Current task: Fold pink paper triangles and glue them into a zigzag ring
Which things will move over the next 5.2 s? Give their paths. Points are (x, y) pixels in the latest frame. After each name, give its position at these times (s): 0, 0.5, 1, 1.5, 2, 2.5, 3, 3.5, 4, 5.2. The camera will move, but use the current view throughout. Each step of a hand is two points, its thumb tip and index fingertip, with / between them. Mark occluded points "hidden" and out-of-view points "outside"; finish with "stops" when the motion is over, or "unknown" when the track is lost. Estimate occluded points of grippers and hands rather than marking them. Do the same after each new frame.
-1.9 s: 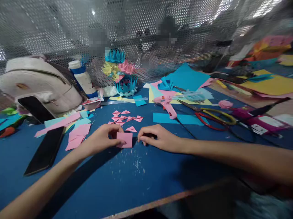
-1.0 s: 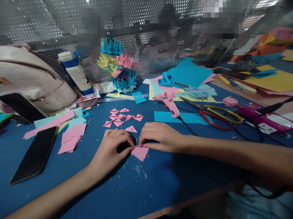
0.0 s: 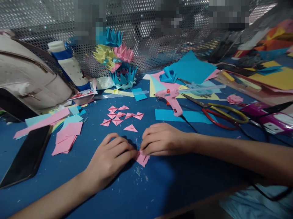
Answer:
left hand: (133, 155)/(140, 153) (132, 162)/(142, 160) (133, 164)/(142, 161) (133, 173)/(142, 164) (132, 185)/(140, 164) (129, 178)/(140, 164) (138, 159)/(137, 153) (134, 148)/(130, 154) (132, 158)/(139, 159) (136, 166)/(144, 164)
right hand: (147, 154)/(144, 155) (150, 161)/(147, 159) (150, 160)/(147, 159) (150, 161)/(146, 159) (149, 162)/(144, 159) (153, 157)/(161, 155) (144, 163)/(146, 149) (144, 154)/(157, 154) (147, 157)/(143, 160) (152, 160)/(143, 162)

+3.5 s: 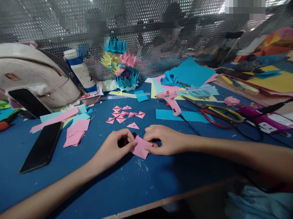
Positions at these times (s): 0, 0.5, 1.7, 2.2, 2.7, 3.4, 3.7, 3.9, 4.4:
small pink paper square: (141, 147) (142, 154) (142, 153) (142, 151) (140, 156) (143, 150) (138, 138) (137, 140) (140, 144)
left hand: (136, 141)/(133, 147) (135, 150)/(141, 151) (137, 156)/(145, 156) (139, 173)/(147, 165) (142, 177)/(146, 163) (142, 154)/(139, 148) (131, 138)/(137, 141) (131, 141)/(140, 148) (136, 139)/(137, 137)
right hand: (145, 147)/(157, 147) (148, 149)/(144, 152) (152, 151)/(144, 154) (154, 151)/(151, 149) (139, 161)/(132, 152) (143, 145)/(144, 145) (145, 135)/(140, 136) (144, 139)/(141, 141) (145, 141)/(139, 140)

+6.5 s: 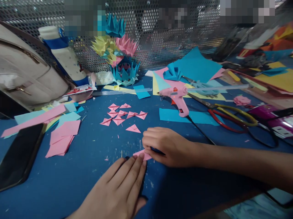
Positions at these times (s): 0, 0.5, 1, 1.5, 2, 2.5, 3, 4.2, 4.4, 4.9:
small pink paper square: (143, 155) (143, 155) (144, 156) (146, 157) (145, 160) (150, 153) (146, 153) stops
left hand: (147, 194)/(148, 165) (147, 188)/(147, 162) (133, 177)/(148, 159) (140, 168)/(154, 155) (117, 178)/(144, 169) (152, 151)/(152, 142) (153, 154)/(149, 145) (135, 160)/(143, 155) (133, 160)/(143, 155) (133, 162)/(143, 156)
right hand: (147, 149)/(152, 152) (147, 150)/(151, 152) (145, 150)/(151, 150) (147, 150)/(151, 151) (147, 151)/(151, 152) (153, 153)/(148, 151) (153, 153)/(149, 151) (154, 156)/(145, 154) (155, 157)/(146, 155) (156, 155)/(147, 156)

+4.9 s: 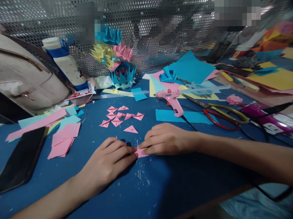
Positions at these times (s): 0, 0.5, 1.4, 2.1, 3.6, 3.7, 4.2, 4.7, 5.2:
small pink paper square: (141, 152) (140, 153) (139, 148) (143, 149) (144, 153) (144, 154) (144, 153) (144, 149) (138, 145)
left hand: (129, 160)/(139, 155) (131, 164)/(137, 156) (136, 150)/(136, 146) (130, 147)/(141, 156) (138, 165)/(143, 154) (137, 165)/(142, 153) (137, 164)/(143, 154) (132, 161)/(143, 153) (127, 155)/(142, 143)
right hand: (151, 153)/(143, 154) (143, 159)/(138, 150) (142, 141)/(145, 143) (145, 145)/(143, 144) (143, 144)/(142, 144) (144, 145)/(142, 146) (146, 146)/(144, 147) (145, 139)/(146, 141) (143, 148)/(137, 137)

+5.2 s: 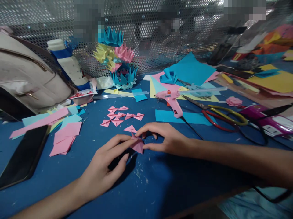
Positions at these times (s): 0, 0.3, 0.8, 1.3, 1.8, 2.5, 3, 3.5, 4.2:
small pink paper square: (138, 144) (144, 141) (143, 165) (144, 155) (150, 160) stops
left hand: (127, 153)/(142, 142) (129, 161)/(143, 143) (124, 147)/(137, 145) (140, 175)/(150, 165) (140, 175)/(150, 164) (137, 173)/(145, 161) (136, 171)/(145, 160) (137, 171)/(146, 160) (130, 172)/(146, 158)
right hand: (142, 147)/(137, 137) (143, 143)/(131, 132) (141, 154)/(132, 141) (147, 150)/(140, 144) (146, 148)/(150, 150) (147, 149)/(149, 152) (153, 156)/(148, 156) (152, 156)/(148, 157) (146, 154)/(140, 152)

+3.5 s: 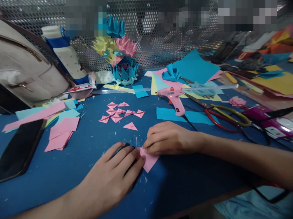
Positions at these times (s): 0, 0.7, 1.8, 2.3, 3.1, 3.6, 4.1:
small pink paper square: (148, 159) (148, 159) (149, 160) (149, 161) (139, 163) (141, 152) (142, 151)
left hand: (136, 170)/(146, 159) (128, 170)/(146, 156) (133, 171)/(149, 163) (137, 172)/(148, 164) (134, 149)/(141, 162) (139, 179)/(151, 165) (137, 176)/(148, 163)
right hand: (153, 155)/(148, 155) (146, 153)/(139, 150) (147, 152)/(146, 149) (144, 154)/(146, 148) (144, 152)/(147, 153) (150, 154)/(149, 152) (153, 159)/(151, 160)

